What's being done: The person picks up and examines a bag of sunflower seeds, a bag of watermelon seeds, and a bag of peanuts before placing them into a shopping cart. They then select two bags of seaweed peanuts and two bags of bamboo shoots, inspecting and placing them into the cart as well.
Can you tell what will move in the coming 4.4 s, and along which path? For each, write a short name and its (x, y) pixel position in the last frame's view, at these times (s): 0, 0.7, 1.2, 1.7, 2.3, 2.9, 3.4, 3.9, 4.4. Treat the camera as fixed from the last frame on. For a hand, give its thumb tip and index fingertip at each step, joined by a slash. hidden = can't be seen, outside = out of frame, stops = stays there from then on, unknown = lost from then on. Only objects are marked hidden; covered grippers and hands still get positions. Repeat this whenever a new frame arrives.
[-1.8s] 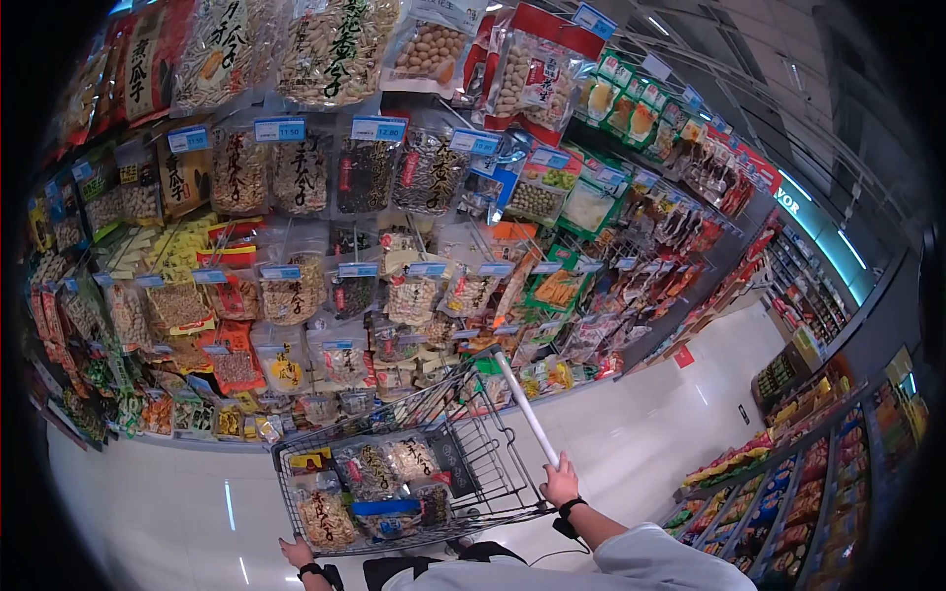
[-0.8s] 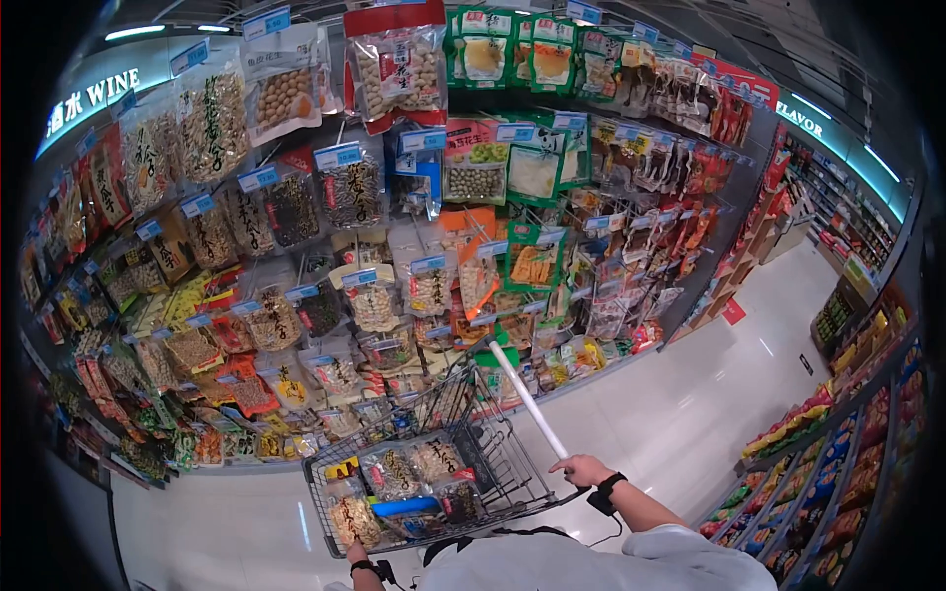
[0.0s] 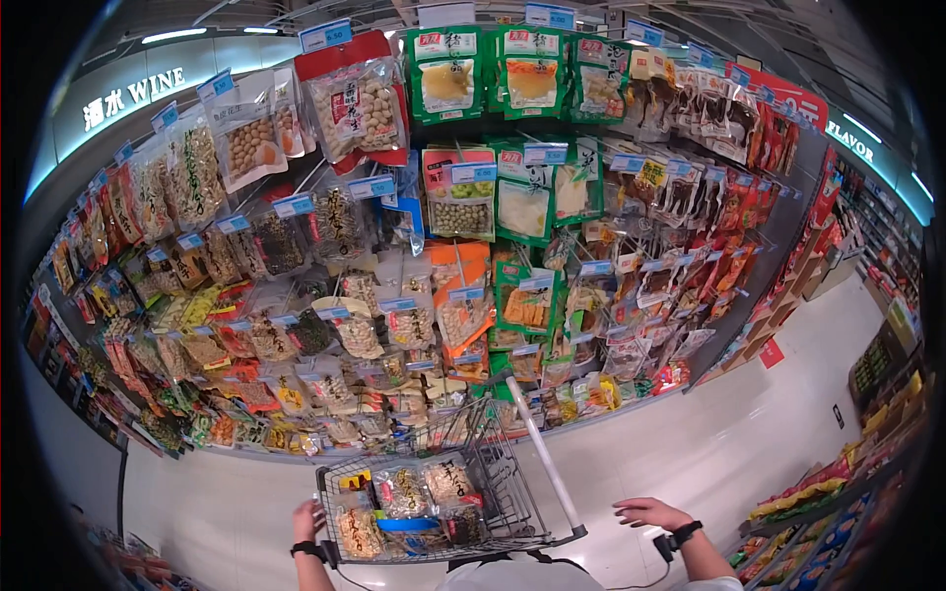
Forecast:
pink and green seaweed peanut bag: (460, 194) (460, 194) (463, 184) (464, 193) (479, 206) (481, 220) (492, 311) (441, 482) (409, 525)
left hand: (312, 502)/(318, 501) (437, 232)/(433, 218) (455, 177)/(441, 175) (456, 185)/(447, 187) (450, 188)/(441, 190) (472, 193)/(459, 191) (479, 306)/(451, 291) (429, 521)/(406, 487) (363, 549)/(390, 538)
right hand: (626, 514)/(618, 507) (535, 225)/(529, 200) (488, 201)/(494, 183) (473, 197)/(476, 185) (490, 186)/(485, 182) (500, 187)/(491, 184) (523, 319)/(511, 305) (467, 505)/(471, 477) (440, 548)/(443, 522)

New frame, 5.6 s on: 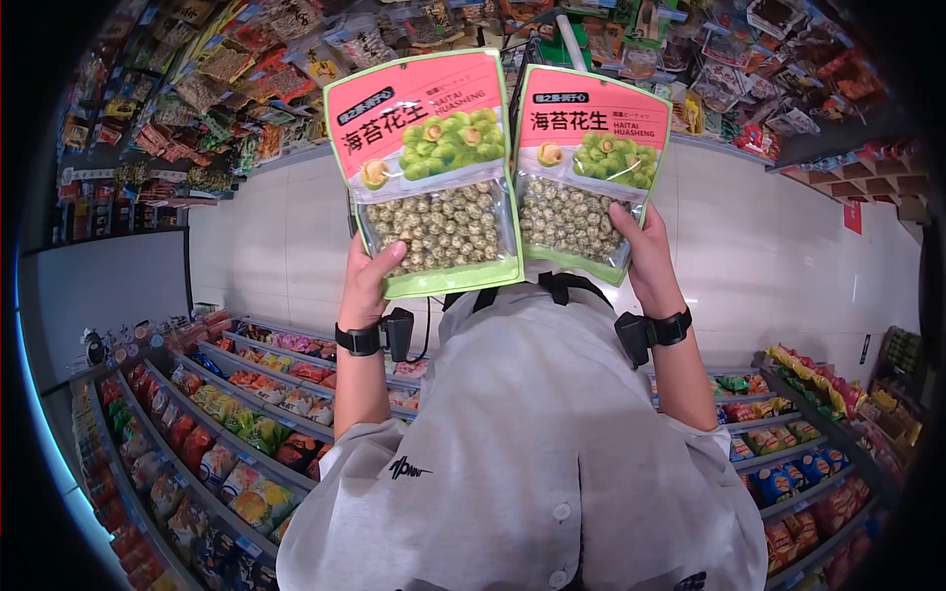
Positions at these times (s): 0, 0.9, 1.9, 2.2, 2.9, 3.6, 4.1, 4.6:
pink and green seaweed peanut bag: (429, 174) (347, 185) (457, 148) (538, 147) (500, 130) (457, 131) (453, 149) (454, 164)
pink and green seaweed peanut bag: (588, 173) (382, 197) (515, 166) (577, 158) (558, 122) (561, 134) (543, 153) (535, 156)
left hand: (395, 244)/(389, 210) (320, 200)/(334, 197) (423, 188)/(434, 164) (482, 239)/(509, 141) (479, 157)/(483, 129) (422, 160)/(399, 145) (418, 160)/(418, 152) (426, 180)/(425, 161)
right hand: (618, 207)/(615, 192) (384, 182)/(388, 180) (479, 181)/(502, 152) (576, 195)/(552, 155) (528, 161)/(526, 135) (526, 192)/(522, 155) (536, 175)/(524, 162) (545, 161)/(527, 159)

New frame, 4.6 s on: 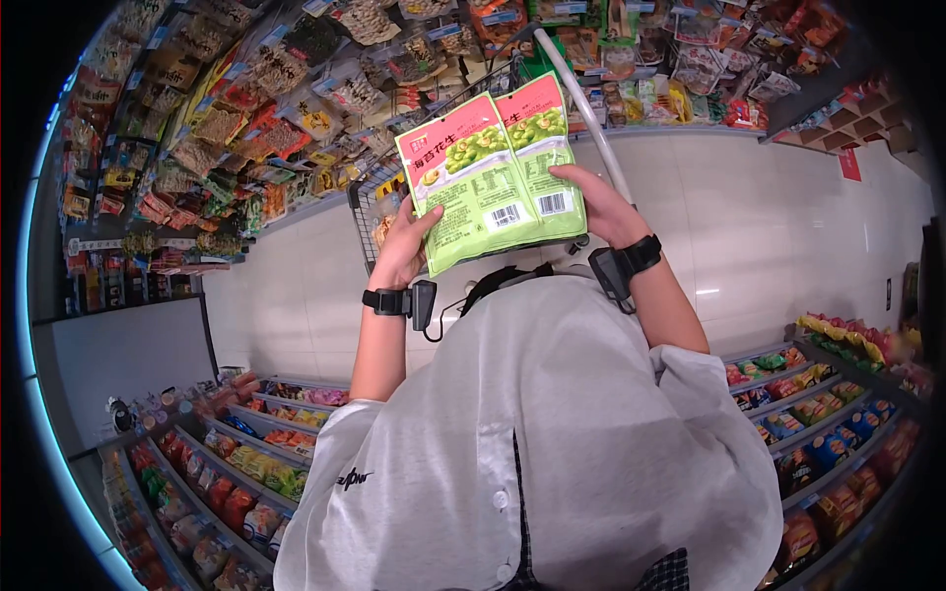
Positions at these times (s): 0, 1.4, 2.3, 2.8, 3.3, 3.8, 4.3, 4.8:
pink and green seaweed peanut bag: (466, 185) (392, 153) (453, 197) (470, 146) (436, 157) (422, 179) (453, 212) (458, 200)
pink and green seaweed peanut bag: (544, 163) (521, 137) (533, 175) (537, 164) (487, 138) (443, 161) (460, 209) (462, 186)
left hand: (441, 203)/(436, 186) (401, 204)/(376, 168) (453, 217)/(437, 186) (493, 189)/(473, 171) (446, 212)/(421, 172) (392, 198)/(381, 167) (435, 222)/(435, 215) (439, 201)/(432, 196)
right hand: (555, 165)/(536, 167) (553, 152)/(539, 148) (560, 166)/(550, 172) (559, 187)/(556, 169) (427, 183)/(445, 170) (445, 186)/(440, 167) (474, 214)/(474, 198) (476, 197)/(492, 188)

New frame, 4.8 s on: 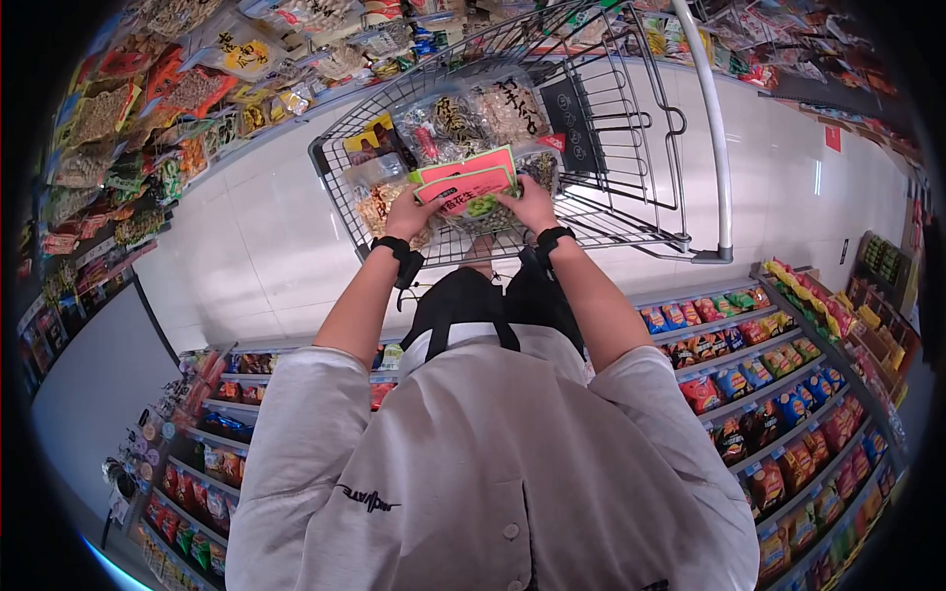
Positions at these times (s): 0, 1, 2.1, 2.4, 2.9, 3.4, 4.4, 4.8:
wire shopping cart: (517, 155) (516, 139) (620, 197) (627, 186) (644, 189) (685, 147) stops
pink and green seaweed peanut bag: (469, 197) (657, 193) stops
pink and green seaweed peanut bag: (464, 165) hidden (555, 202) hidden hidden hidden hidden hidden
left hand: (442, 201)/(426, 186) (426, 238)/(426, 237) (512, 270)/(532, 257) (546, 271)/(542, 277) (517, 249)/(492, 243) outside unknown
right hand: (497, 197)/(513, 179) (717, 203)/(730, 188) (763, 264)/(766, 253) (773, 271)/(778, 265) (784, 268)/(800, 258) unknown

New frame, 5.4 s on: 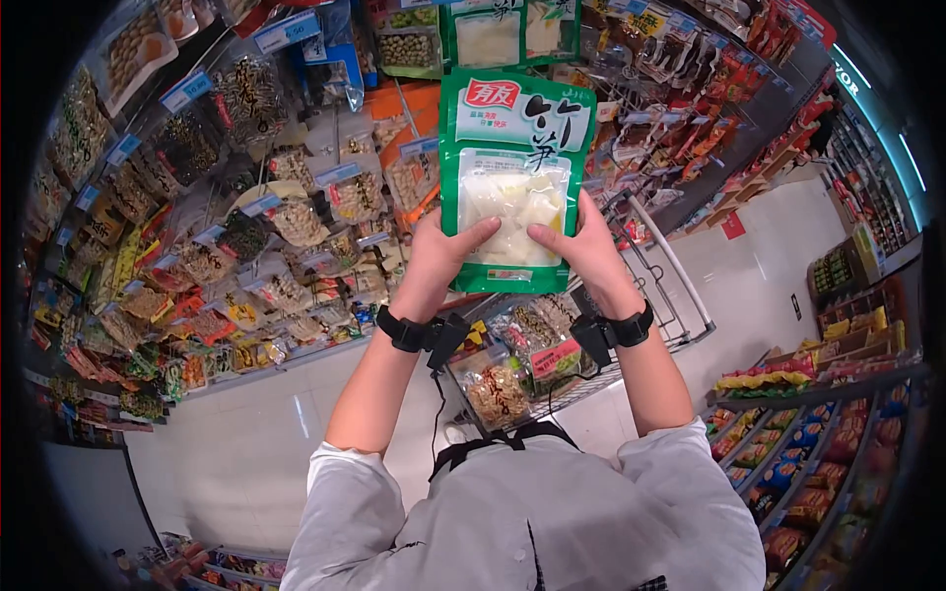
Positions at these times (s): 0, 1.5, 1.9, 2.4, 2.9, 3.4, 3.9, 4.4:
green bamboo shoot bag: (514, 182) (628, 325) (647, 329) (631, 345) (624, 344) (636, 342) (623, 352) (628, 358)
green bamboo shoot bag: hidden (672, 319) (676, 325) (680, 339) (678, 339) (636, 345) (626, 357) (627, 357)
left hand: (494, 221)/(491, 206) (613, 346)/(605, 340) (631, 350)/(620, 343) (612, 368)/(605, 360) (616, 371)/(604, 360) (618, 356)/(605, 340) (632, 369)/(608, 347) (639, 372)/(616, 345)
right hand: (533, 223)/(546, 188) (689, 331)/(679, 319) (694, 333)/(680, 324) (693, 336)/(676, 332) (689, 345)/(669, 343) (669, 383)/(651, 325) (643, 379)/(626, 332) (641, 379)/(620, 331)

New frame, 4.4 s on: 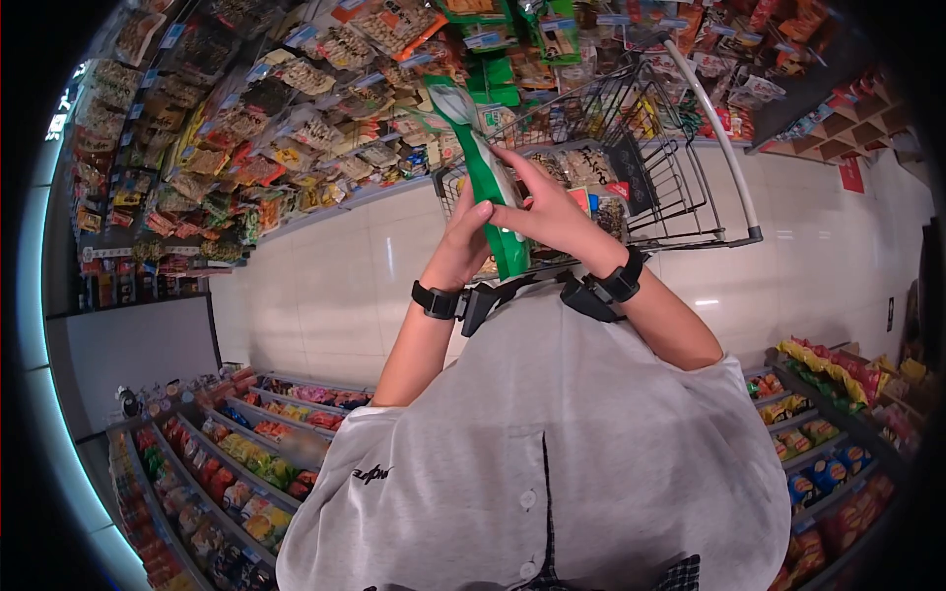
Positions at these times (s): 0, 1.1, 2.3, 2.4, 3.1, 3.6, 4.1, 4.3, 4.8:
green bamboo shoot bag: (470, 177) (430, 193) (473, 218) (470, 216) (414, 219) (408, 221) (448, 114) (490, 94) (604, 123)
green bamboo shoot bag: (489, 180) (510, 162) (552, 197) (550, 194) (471, 198) (414, 161) (442, 161) (479, 144) (592, 144)
left hand: (482, 199)/(494, 167) (434, 204)/(456, 180) (436, 221)/(451, 214) (434, 220)/(451, 215) (381, 223)/(395, 213) (396, 223)/(405, 211) (444, 183)/(455, 178) (477, 161)/(480, 156) (580, 151)/(581, 159)
right hand: (490, 213)/(502, 149) (540, 170)/(536, 142) (562, 182)/(539, 174) (557, 181)/(536, 176) (482, 185)/(468, 179) (406, 219)/(414, 200) (444, 214)/(448, 182) (525, 179)/(543, 154) (611, 171)/(610, 173)

